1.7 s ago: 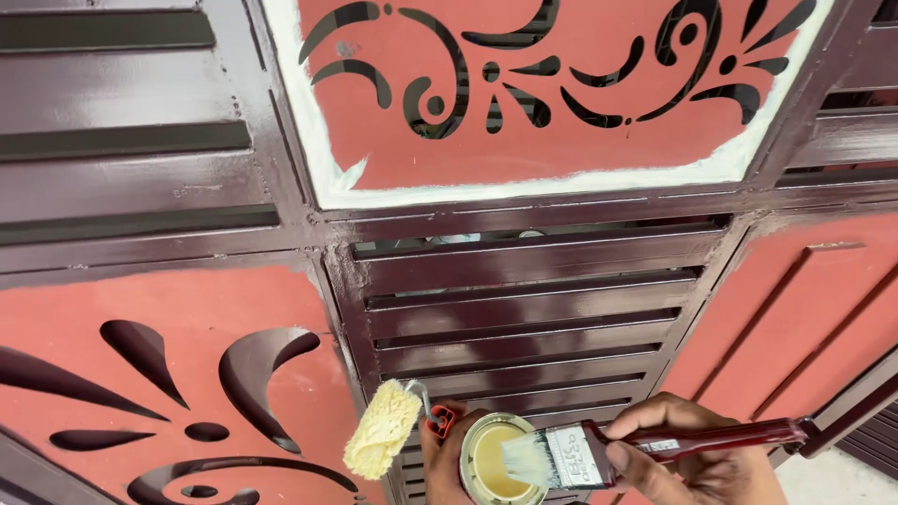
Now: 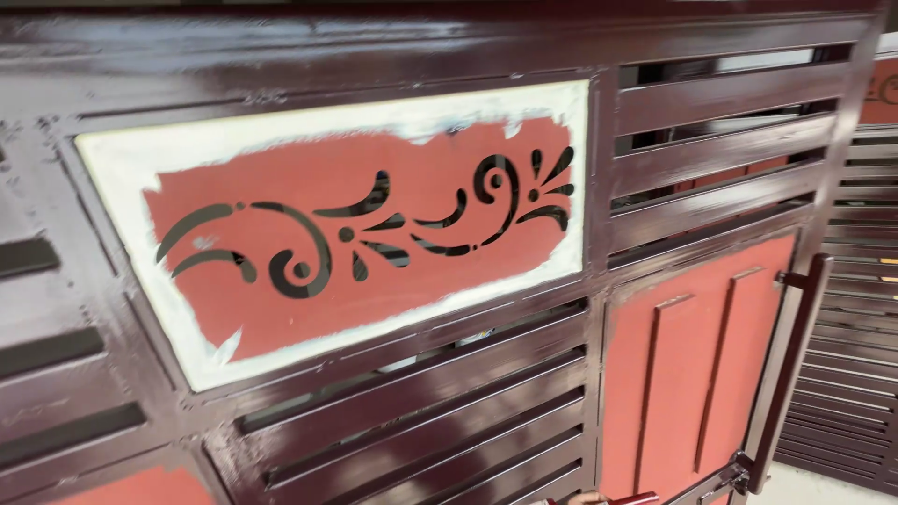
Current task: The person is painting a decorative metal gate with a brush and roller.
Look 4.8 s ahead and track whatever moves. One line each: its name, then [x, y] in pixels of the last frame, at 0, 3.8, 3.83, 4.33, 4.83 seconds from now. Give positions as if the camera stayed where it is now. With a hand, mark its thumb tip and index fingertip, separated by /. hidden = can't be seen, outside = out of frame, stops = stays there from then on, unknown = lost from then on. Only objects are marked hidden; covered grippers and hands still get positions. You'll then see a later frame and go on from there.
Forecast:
paintbrush with maroon handle: hidden [550, 356] [547, 408] outside outside

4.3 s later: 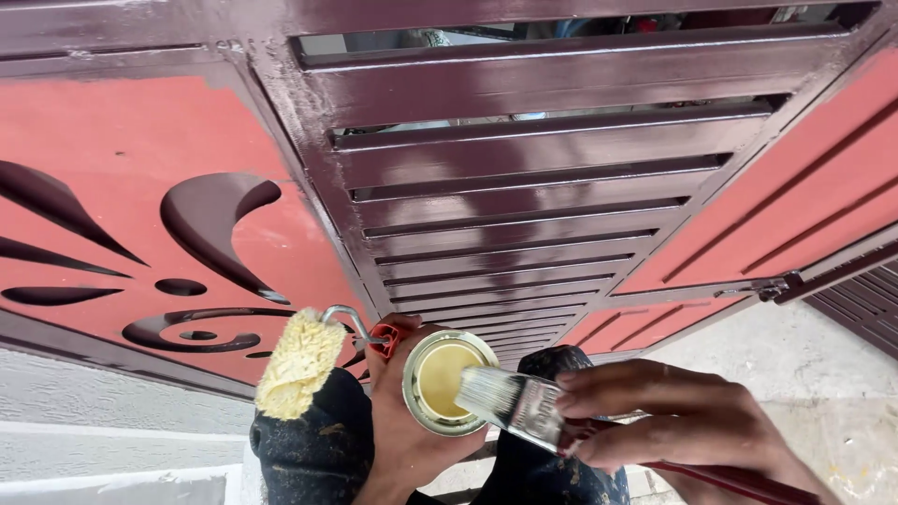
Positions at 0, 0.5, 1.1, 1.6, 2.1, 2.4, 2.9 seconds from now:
paintbrush with maroon handle: [589, 435] [675, 361] [644, 355] [604, 375] [688, 451] [648, 441] [795, 401]
small open can of cream paint: [450, 382] [443, 389] [461, 411] [455, 435] [509, 423] [550, 415] [527, 412]
small paint roller with red handle: [305, 362] [298, 367] [325, 370] [326, 388] [400, 364] [451, 348] [426, 349]
left hand: [494, 427]/[463, 349] [485, 421]/[449, 351] [482, 414]/[466, 362] [439, 397]/[449, 375] unknown
right hand: [618, 460]/[586, 452] [691, 385]/[690, 374] [652, 407]/[639, 373] [617, 422]/[616, 410] [683, 463]/[684, 439] [683, 474]/[677, 442] [782, 424]/[774, 400]

